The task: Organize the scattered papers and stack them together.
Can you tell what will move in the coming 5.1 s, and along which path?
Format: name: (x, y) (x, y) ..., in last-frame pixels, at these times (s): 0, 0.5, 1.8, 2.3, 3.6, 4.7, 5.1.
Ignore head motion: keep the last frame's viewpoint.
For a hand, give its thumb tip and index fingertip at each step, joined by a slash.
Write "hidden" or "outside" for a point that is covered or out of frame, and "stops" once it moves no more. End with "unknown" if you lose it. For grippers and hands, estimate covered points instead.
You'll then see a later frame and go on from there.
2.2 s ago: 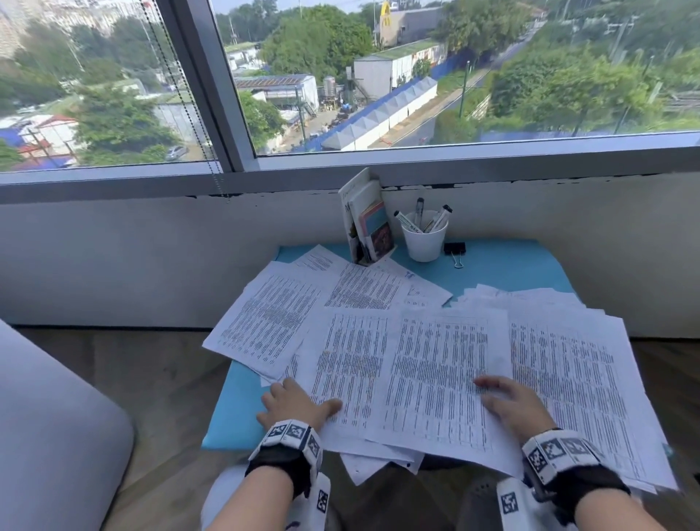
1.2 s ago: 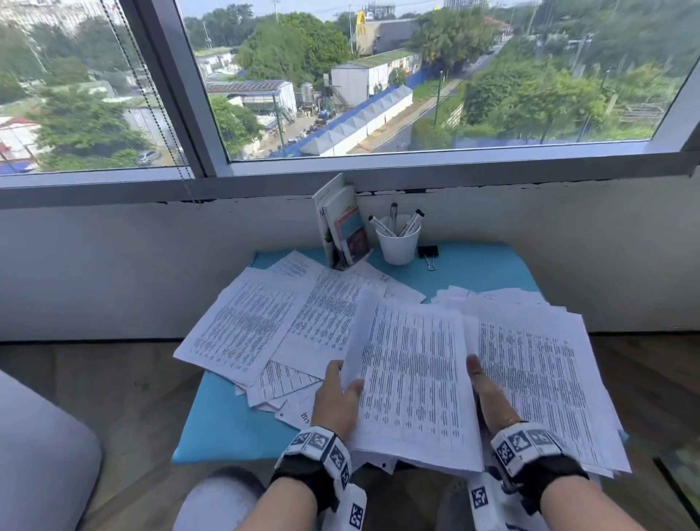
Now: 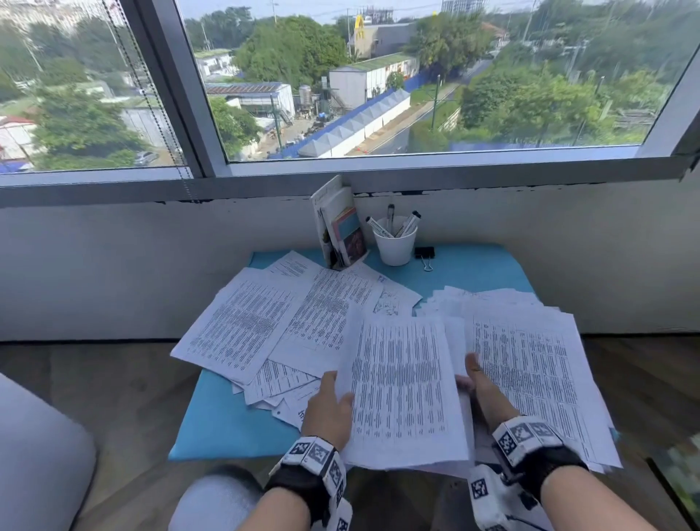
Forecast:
printed sheet: (402, 389) (473, 355) (486, 366) (486, 366) (486, 366) hidden hidden
printed sheet: (243, 323) (243, 323) (239, 317) (248, 331) (437, 358) (487, 353) (497, 344)
printed sheet: (325, 317) (325, 317) (325, 317) (325, 317) (325, 309) (295, 337) (297, 336)
left hand: (348, 388)/(341, 374) (348, 406)/(336, 386) (260, 372)/(247, 360) (273, 351)/(274, 359) (326, 335)/(318, 343) (323, 382)/(315, 356) (315, 372)/(311, 367)
right hand: (452, 355)/(433, 382) (524, 362)/(539, 324) (453, 397)/(451, 377) (429, 377)/(442, 352) (482, 385)/(465, 381) (548, 390)/(532, 370) (477, 372)/(472, 350)

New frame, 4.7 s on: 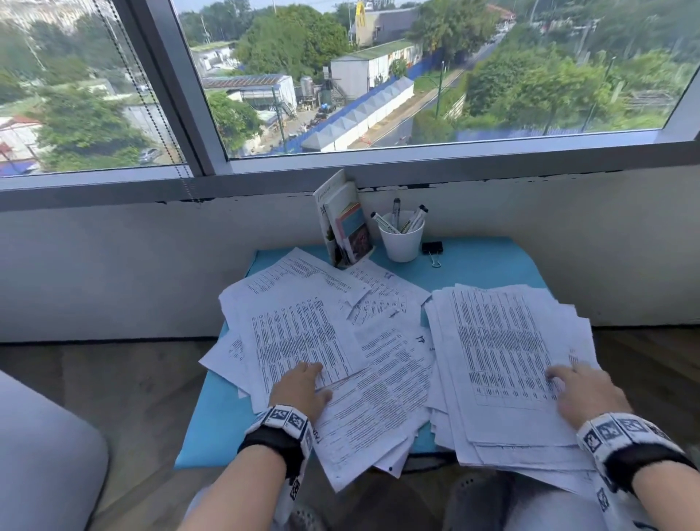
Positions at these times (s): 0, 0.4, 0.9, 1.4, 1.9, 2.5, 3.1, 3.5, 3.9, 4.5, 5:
printed sheet: (501, 356) (517, 346) stops
printed sheet: (301, 339) (303, 339) (422, 365) (409, 381) (404, 380) (403, 380) (405, 380) (406, 387) (436, 419) (391, 439) (381, 436)
printed sheet: (227, 356) (227, 356) (227, 356) (227, 356) (227, 356) (282, 332) (283, 333) (318, 342) (392, 338) (419, 360) (421, 356)
printed sheet: (293, 278) (293, 278) (293, 278) (293, 278) (293, 278) (293, 278) (293, 278) (293, 278) (293, 278) (310, 284) (340, 282)
left hand: (331, 385)/(321, 358) (321, 375)/(317, 370) (384, 434)/(400, 438) (351, 377)/(343, 353) (310, 380)/(293, 365) (304, 378)/(293, 350) (279, 385)/(220, 362) (265, 370)/(263, 351) (359, 389)/(349, 365) (315, 343)/(303, 319) (356, 346)/(360, 339)
right hand: (566, 392)/(548, 371) (490, 375)/(484, 351) (421, 357)/(430, 372) (442, 394)/(457, 364) (444, 403)/(462, 354) (441, 403)/(435, 390) (440, 401)/(434, 387) (440, 403)/(431, 389) (448, 364)/(429, 380) (440, 399)/(471, 355) (446, 394)/(479, 349)

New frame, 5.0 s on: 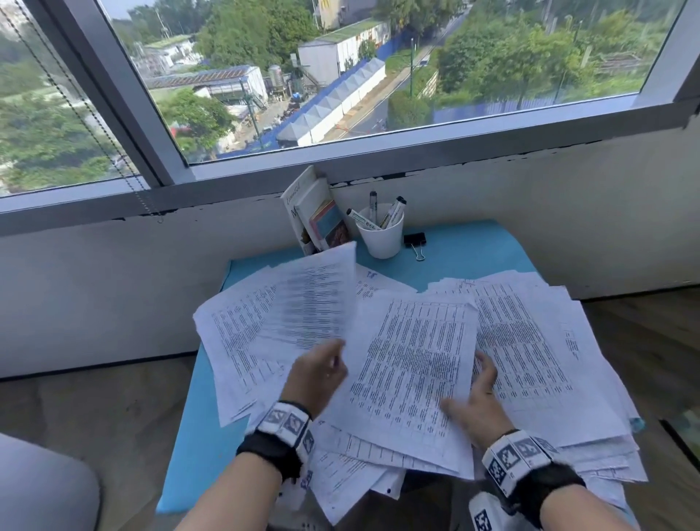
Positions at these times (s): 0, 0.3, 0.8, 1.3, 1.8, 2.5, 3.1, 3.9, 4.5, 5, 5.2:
printed sheet: (306, 307) (416, 388) (417, 370) (508, 372) (525, 374) stops
sheet marked Task List: (341, 476) (341, 476) (341, 476) (341, 476) (341, 476) (353, 415) (266, 313) (428, 367) (427, 372) (465, 436) hidden
printed sheet: (238, 334) (238, 334) (238, 334) (238, 334) (238, 334) (238, 334) (238, 334) (262, 330) (273, 331) (411, 381) (422, 371)
left hand: (341, 360)/(344, 352) (367, 451)/(370, 443) (367, 445)/(323, 377) (370, 461)/(337, 391) (324, 408)/(284, 362) (308, 399)/(280, 365) (223, 361)/(228, 354) (294, 378)/(289, 345) (287, 342)/(285, 350) (421, 437)/(418, 434) (414, 450)/(391, 400)
right hand: (441, 400)/(471, 348) (461, 369)/(446, 386) (465, 374)/(487, 328) (580, 380)/(564, 337) (499, 393)/(496, 377) (498, 401)/(496, 376) (453, 373)/(456, 360) (469, 386)/(453, 377) (468, 392)/(453, 380) (452, 379)/(459, 370) (472, 383)/(482, 337)

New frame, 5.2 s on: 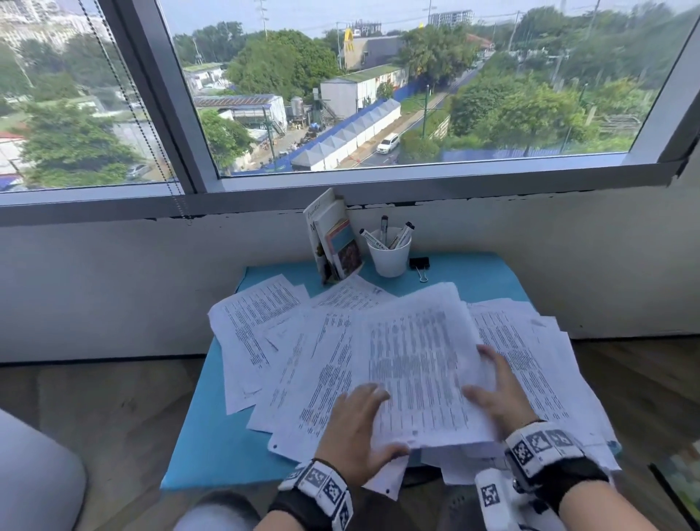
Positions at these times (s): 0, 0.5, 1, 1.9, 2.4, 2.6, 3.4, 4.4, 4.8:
printed sheet: (421, 367) (488, 374) (513, 375) (513, 375) (513, 375) (513, 375) (513, 375) hidden hidden
sheet marked H.R.: (323, 394) (363, 397) (330, 370) (422, 387) (425, 388) (432, 410) (443, 461) hidden hidden
printed sheet: hidden (363, 322) (363, 322) (336, 363) (280, 313) (390, 353) (409, 375) hidden hidden
sheet marked ADMIN: hidden hidden hidden hidden (314, 377) (314, 377) (287, 321) (471, 344) (492, 371)
sheet marked IT: (352, 296) (352, 296) (352, 296) (352, 296) (352, 296) (352, 296) (352, 296) (352, 296) (339, 319)
left hand: (407, 446)/(389, 400) (341, 416)/(294, 382) (273, 383)/(275, 384) (331, 410)/(286, 398) (250, 368)/(251, 360) (328, 379)/(336, 377) (268, 360)/(263, 363) (332, 403)/(321, 378) (345, 390)/(336, 367)
right hand: (464, 392)/(476, 351) (551, 413)/(536, 388) (439, 392)/(434, 383) (461, 402)/(454, 390) (459, 402)/(446, 394) (453, 373)/(438, 393) (460, 407)/(473, 373) (516, 373)/(536, 345) (525, 395)/(508, 378)

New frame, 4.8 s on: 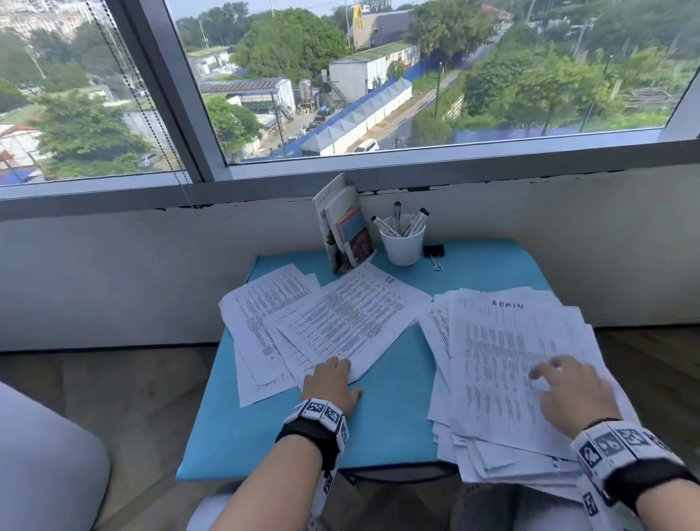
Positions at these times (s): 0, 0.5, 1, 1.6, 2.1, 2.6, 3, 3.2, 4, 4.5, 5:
sheet marked ADMIN: (514, 367) (530, 367) stops
sheet marked IT: (352, 317) (353, 304) (422, 359) (418, 360) (432, 404) (363, 406) (363, 403) (360, 409) hidden hidden hidden
printed sheet: (290, 353) (290, 353) (290, 353) (328, 319) (371, 335) (424, 357) (424, 362) (420, 363) (487, 334) (485, 331) (476, 333)
printed sheet: (257, 320) (257, 320) (257, 320) (257, 320) (257, 320) (257, 320) (302, 306) (295, 311) (418, 378) (411, 374) (442, 446)
printed sheet: hidden hidden hidden hidden (318, 350) (318, 350) (318, 350) (318, 350) (318, 350) (281, 327) (400, 346)
left hand: (359, 383)/(348, 359) (326, 347)/(324, 348) (392, 375)/(378, 361) (307, 360)/(303, 369) (371, 381)/(377, 386) (301, 371)/(295, 352) (285, 370)/(295, 342) (276, 361)/(275, 355) (360, 378)/(348, 351) (303, 364)/(310, 349) (413, 421)/(414, 407)
right hand: (547, 389)/(529, 372) (478, 381)/(473, 364) (459, 389)/(462, 361) (456, 399)/(443, 388) (422, 359)/(423, 390) (458, 403)/(476, 359) (458, 400)/(475, 361) (458, 400)/(478, 358) (450, 396)/(454, 372) (451, 396)/(466, 361) (452, 371)/(442, 376)

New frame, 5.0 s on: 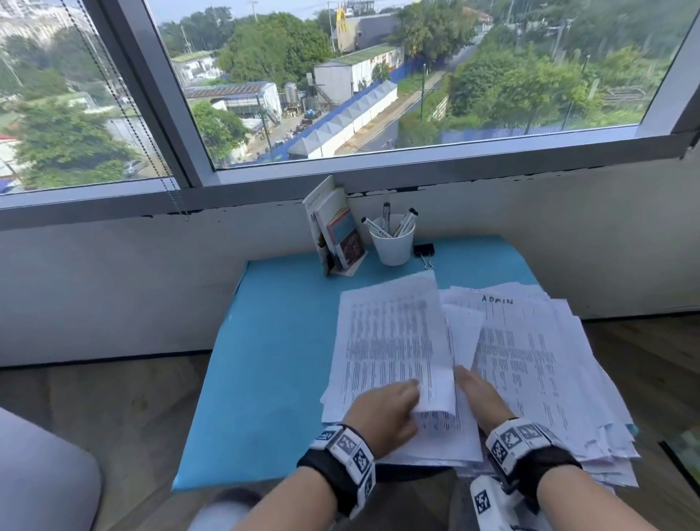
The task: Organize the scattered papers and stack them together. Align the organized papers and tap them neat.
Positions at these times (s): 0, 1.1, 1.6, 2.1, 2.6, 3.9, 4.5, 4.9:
stack of printed papers: (541, 378) (541, 378) (546, 377) (554, 373) (552, 369) (415, 395) (399, 269) (405, 320)
printed sheet: (394, 345) (515, 356) hidden hidden hidden hidden hidden hidden
left hand: (409, 418)/(409, 404) (393, 372)/(373, 360) (474, 358)/(437, 353) (485, 357)/(460, 359) (483, 368)/(463, 356) (376, 392)/(365, 389) (349, 295)/(332, 276) (352, 306)/(333, 281)
right hand: (445, 367)/(436, 373) (562, 387)/(576, 373) (551, 379)/(573, 368) (560, 393)/(581, 373) (556, 386)/(582, 365) (447, 384)/(458, 370) (445, 281)/(456, 252) (465, 296)/(461, 265)

